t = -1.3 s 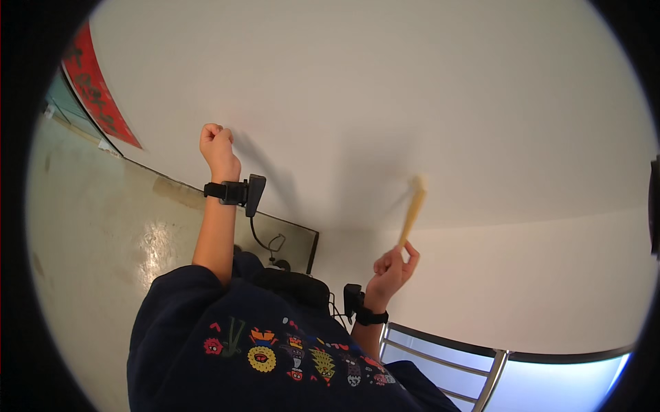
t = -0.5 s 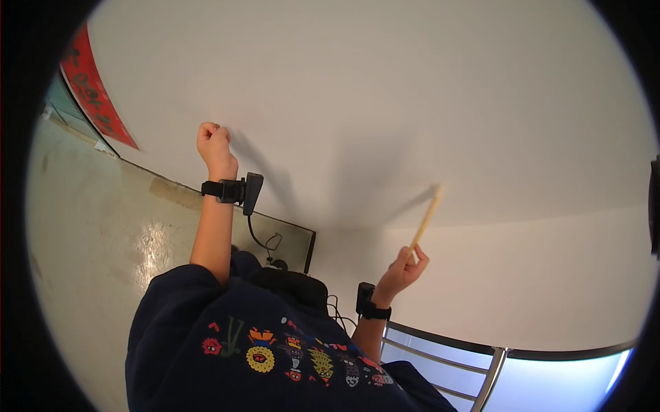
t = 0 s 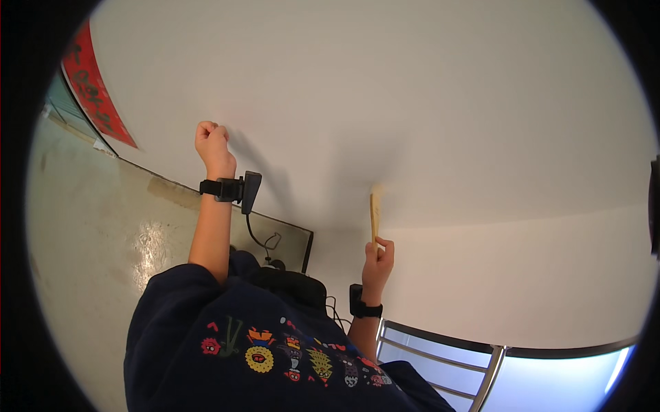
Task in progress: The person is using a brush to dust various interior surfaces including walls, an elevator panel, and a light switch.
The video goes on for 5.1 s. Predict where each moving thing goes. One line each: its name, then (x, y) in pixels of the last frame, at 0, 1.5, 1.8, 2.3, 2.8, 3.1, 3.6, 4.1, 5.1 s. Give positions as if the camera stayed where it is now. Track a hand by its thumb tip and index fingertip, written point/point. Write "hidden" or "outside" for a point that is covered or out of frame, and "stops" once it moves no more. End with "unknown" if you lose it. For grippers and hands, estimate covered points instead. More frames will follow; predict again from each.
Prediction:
wooden-handled dusting brush: (375, 218) (365, 197) (389, 207) (352, 200) (391, 210) (359, 193) (349, 201) (393, 208) (406, 310)
left hand: (224, 128)/(213, 129) (226, 129)/(216, 130) (227, 129)/(217, 130) (231, 127)/(220, 127) (229, 122)/(219, 122) (227, 120)/(217, 119) (228, 122)/(218, 122) (230, 120)/(220, 119) (236, 106)/(225, 108)
right hand: (370, 241)/(374, 240) (361, 228)/(365, 225) (379, 233)/(382, 230) (353, 232)/(356, 226) (384, 236)/(387, 233) (356, 230)/(359, 223) (354, 238)/(358, 228) (387, 234)/(392, 228) (393, 316)/(394, 315)

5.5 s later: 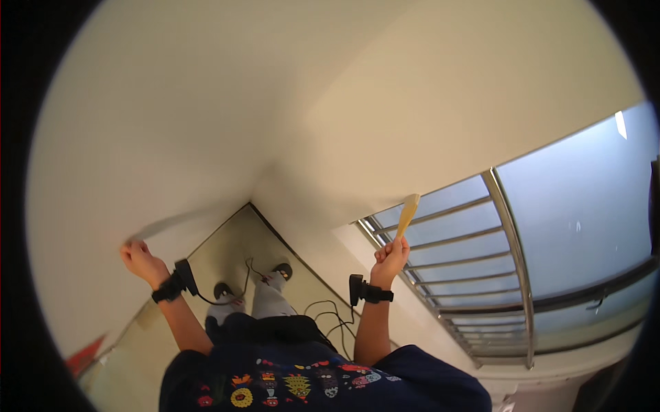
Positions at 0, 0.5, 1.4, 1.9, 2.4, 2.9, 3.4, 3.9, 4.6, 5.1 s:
wooden-handled dusting brush: (406, 217) (367, 207) (404, 346) (403, 389) (403, 356) (403, 328) (404, 325) (420, 334) (426, 339) (426, 341)
left hand: (135, 238)/(133, 250) (153, 226)/(148, 230) (310, 257)/(307, 262) (405, 287)/(407, 288) (422, 269)/(424, 268) (415, 270)/(416, 268) (424, 281)/(425, 274) (419, 267)/(416, 265) (413, 263)/(410, 261) (413, 261)/(409, 259)
right hand: (399, 236)/(399, 236) (370, 236)/(370, 232) (404, 357)/(401, 355) (401, 397)/(398, 396) (405, 363)/(401, 364) (408, 332)/(404, 331) (410, 331)/(406, 330) (421, 337)/(418, 338) (429, 342)/(425, 343) (430, 345)/(426, 346)

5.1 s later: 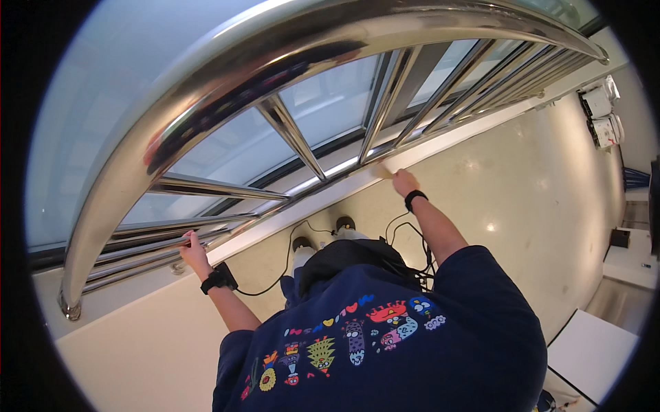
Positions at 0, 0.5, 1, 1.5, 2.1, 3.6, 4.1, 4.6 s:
wooden-handled dusting brush: (386, 173) (361, 193) (408, 174) (394, 176) (370, 189) (481, 191) (483, 154) (458, 149)
left hand: (192, 229)/(192, 230) (189, 226)/(190, 229) (187, 225)/(189, 228) (188, 225)/(189, 229) (187, 224)/(186, 227) (333, 194)/(331, 188) (391, 122)/(365, 119) (375, 119)/(368, 124)
right hand: (395, 172)/(397, 174) (373, 190)/(375, 191) (415, 175)/(417, 178) (403, 175)/(404, 177) (381, 187)/(382, 186) (487, 194)/(486, 196) (489, 157)/(488, 159) (466, 151)/(464, 151)

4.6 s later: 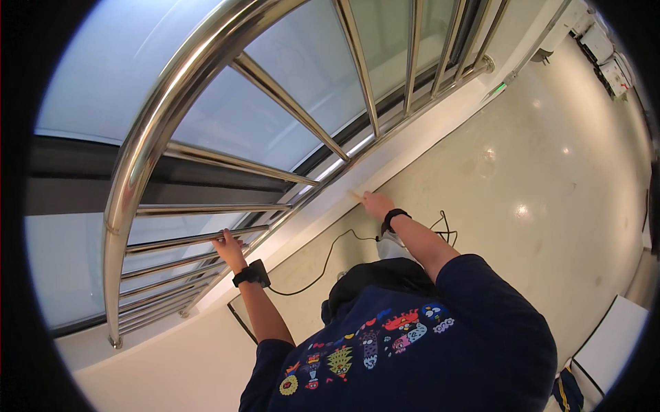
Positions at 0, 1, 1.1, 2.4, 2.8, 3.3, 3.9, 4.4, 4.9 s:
wooden-handled dusting brush: (358, 197) (491, 233) (491, 236) (560, 151) (579, 148) (608, 139) (618, 115) (635, 113) hidden
left hand: (225, 226)/(225, 229) (357, 187)/(354, 180) (368, 183)/(366, 175) (531, 127)/(528, 127) (551, 119)/(547, 120) (556, 105)/(553, 105) (589, 87)/(586, 87) (593, 84)/(590, 84) (601, 86)/(598, 86)
right hand: (367, 197)/(369, 195) (494, 237)/(494, 240) (495, 240)/(495, 243) (565, 167)/(561, 167) (586, 164)/(580, 162) (614, 153)/(609, 151) (624, 127)/(619, 125) (639, 122)/(635, 121) unknown

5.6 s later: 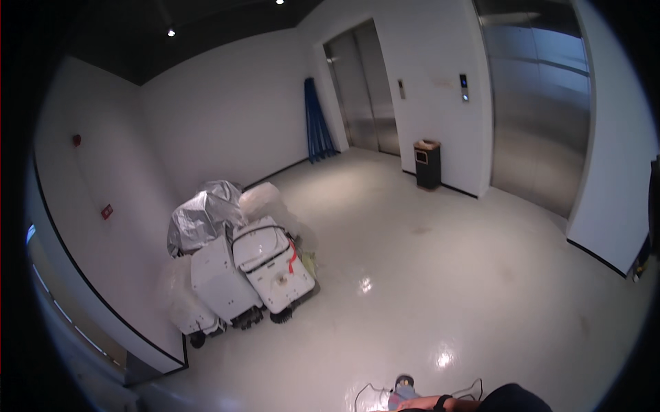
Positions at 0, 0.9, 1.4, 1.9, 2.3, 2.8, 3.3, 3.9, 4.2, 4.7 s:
wooden-handled dusting brush: hidden hidden (419, 275) (415, 210) (416, 213) (416, 191) (413, 147) (444, 130) (450, 115) (457, 60)
left hand: outside (311, 307)/(311, 310) (358, 215)/(360, 214) (360, 151)/(361, 151) (352, 122)/(355, 124) (361, 110)/(364, 111) (388, 105)/(389, 106) (412, 110)/(414, 111) (418, 108)/(420, 110) (413, 107)/(414, 108)
right hand: (399, 410)/(395, 407) (441, 313)/(443, 320) (419, 279)/(421, 282) (417, 211)/(418, 215) (414, 217)/(417, 219) (420, 191)/(421, 193) (417, 148)/(417, 150) (448, 129)/(447, 130) (453, 112)/(453, 114) (457, 62)/(459, 61)

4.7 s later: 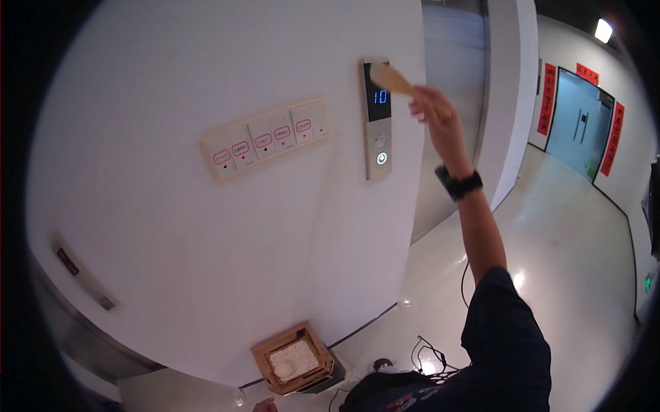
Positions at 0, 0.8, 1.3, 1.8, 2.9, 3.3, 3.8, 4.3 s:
wooden-handled dusting brush: (402, 85) (395, 141) (365, 212) (425, 182) (390, 200) (407, 187) (432, 65) (437, 79)
left hand: (275, 405)/(274, 401) (289, 325)/(289, 323) (268, 271)/(240, 254) (269, 276)/(239, 254) (266, 276)/(237, 253) stops
right hand: (422, 100)/(414, 91) (404, 144)/(402, 142) (388, 220)/(383, 214) (427, 200)/(427, 192) (418, 206)/(409, 203) (425, 201)/(418, 198) (455, 83)/(448, 73) (454, 83)/(445, 80)

